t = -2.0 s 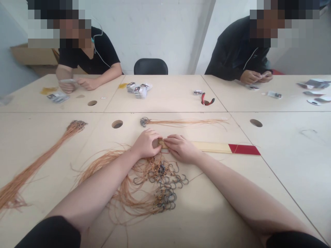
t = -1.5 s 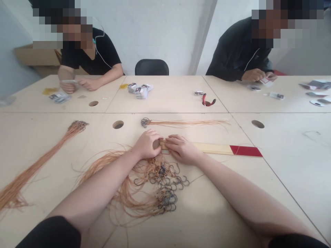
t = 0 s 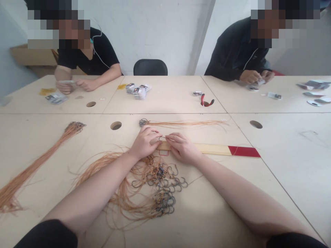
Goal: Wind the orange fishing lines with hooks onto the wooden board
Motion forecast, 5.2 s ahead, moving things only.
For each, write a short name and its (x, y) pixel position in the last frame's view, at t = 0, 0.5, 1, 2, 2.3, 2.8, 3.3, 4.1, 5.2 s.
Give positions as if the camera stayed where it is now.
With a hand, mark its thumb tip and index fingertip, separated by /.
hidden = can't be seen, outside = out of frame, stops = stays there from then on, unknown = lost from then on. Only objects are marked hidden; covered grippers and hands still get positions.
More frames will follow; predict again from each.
orange fishing line with hook: (198, 144) (197, 144) (196, 144) (191, 130) (190, 122) (186, 123) stops
left hand: (161, 141)/(164, 136) (161, 141)/(163, 135) (161, 141)/(163, 136) (160, 140)/(160, 136) (154, 132)/(153, 128) (145, 124)/(145, 121) (143, 124)/(144, 122) (143, 128)/(145, 127) (147, 134)/(151, 135)
right hand: (172, 147)/(163, 140) (174, 146)/(163, 139) (173, 147)/(163, 139) (188, 135)/(180, 129) (230, 119)/(225, 115) (232, 125)/(230, 120) (225, 125)/(222, 123) (225, 125)/(222, 123) (176, 160)/(171, 164)

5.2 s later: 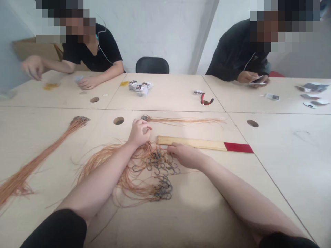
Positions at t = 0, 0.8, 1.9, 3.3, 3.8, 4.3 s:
orange fishing line with hook: (147, 157) (163, 152) (163, 148) hidden hidden hidden
left hand: (149, 129)/(152, 130) (150, 129)/(152, 130) (150, 129)/(152, 130) (151, 131)/(154, 132) (159, 140)/(161, 133) (163, 149)/(162, 139)
right hand: (175, 153)/(171, 156) (188, 152)/(185, 156) (188, 145)/(185, 149) unknown

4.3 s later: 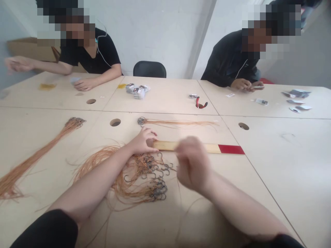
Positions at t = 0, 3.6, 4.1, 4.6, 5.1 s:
orange fishing line with hook: hidden (196, 169) (197, 168) (188, 166) (188, 169)
left hand: (158, 151)/(158, 141) (155, 147)/(160, 138) stops

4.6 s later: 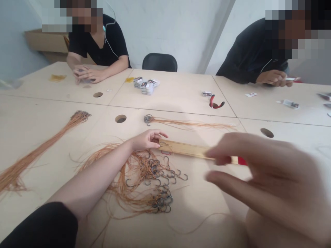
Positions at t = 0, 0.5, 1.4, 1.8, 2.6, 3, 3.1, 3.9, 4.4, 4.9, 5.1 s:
wooden board with red end: (206, 152) (206, 152) (206, 152) (206, 152) (206, 152) (206, 152) (206, 152) (206, 152) (206, 152) (213, 152) (213, 152)
orange fishing line with hook: (199, 176) (199, 179) (202, 155) (203, 151) (203, 148) (206, 150) stops
right hand: (209, 179)/(205, 168) (169, 149)/(175, 147) (199, 157)/(197, 158) (222, 150)/(222, 151) (240, 145)/(242, 148) unknown

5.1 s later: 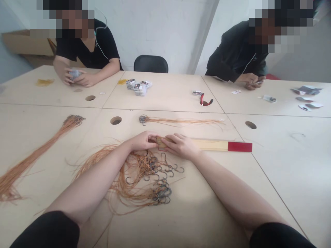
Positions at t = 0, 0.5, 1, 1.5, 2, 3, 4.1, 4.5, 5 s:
right hand: (167, 149)/(162, 140) (165, 147)/(161, 138) (166, 146)/(161, 138) (166, 146)/(161, 137) (165, 146)/(161, 136) (163, 145)/(159, 134) (162, 147)/(159, 134) (162, 136)/(162, 140) (163, 134)/(166, 140)

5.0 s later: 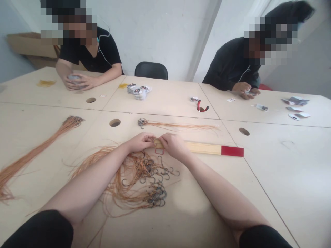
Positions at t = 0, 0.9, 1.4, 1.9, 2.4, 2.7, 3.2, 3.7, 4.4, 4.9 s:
wooden board with red end: (199, 147) (199, 145) (198, 144) (196, 143) (196, 144) (195, 144) (195, 144) (196, 144) (209, 151) (227, 149)
orange fishing line with hook: (195, 146) (194, 143) (194, 143) (192, 143) (192, 143) (192, 143) (192, 143) (192, 143) (204, 149) (223, 148)
left hand: (157, 146)/(158, 145) (153, 140)/(160, 138) (157, 146)/(159, 144) (157, 146)/(160, 144) (156, 146)/(159, 145) (155, 144)/(157, 143) (155, 144)/(157, 143) (155, 144)/(158, 143) (155, 145)/(159, 144) (156, 141)/(159, 142)
right hand: (160, 138)/(163, 143) (161, 143)/(162, 142) (163, 143)/(158, 139) (160, 143)/(157, 141) (161, 144)/(157, 141) (159, 150)/(157, 139) (160, 148)/(157, 138) (159, 149)/(156, 138) (160, 149)/(158, 140) (175, 143)/(172, 142)

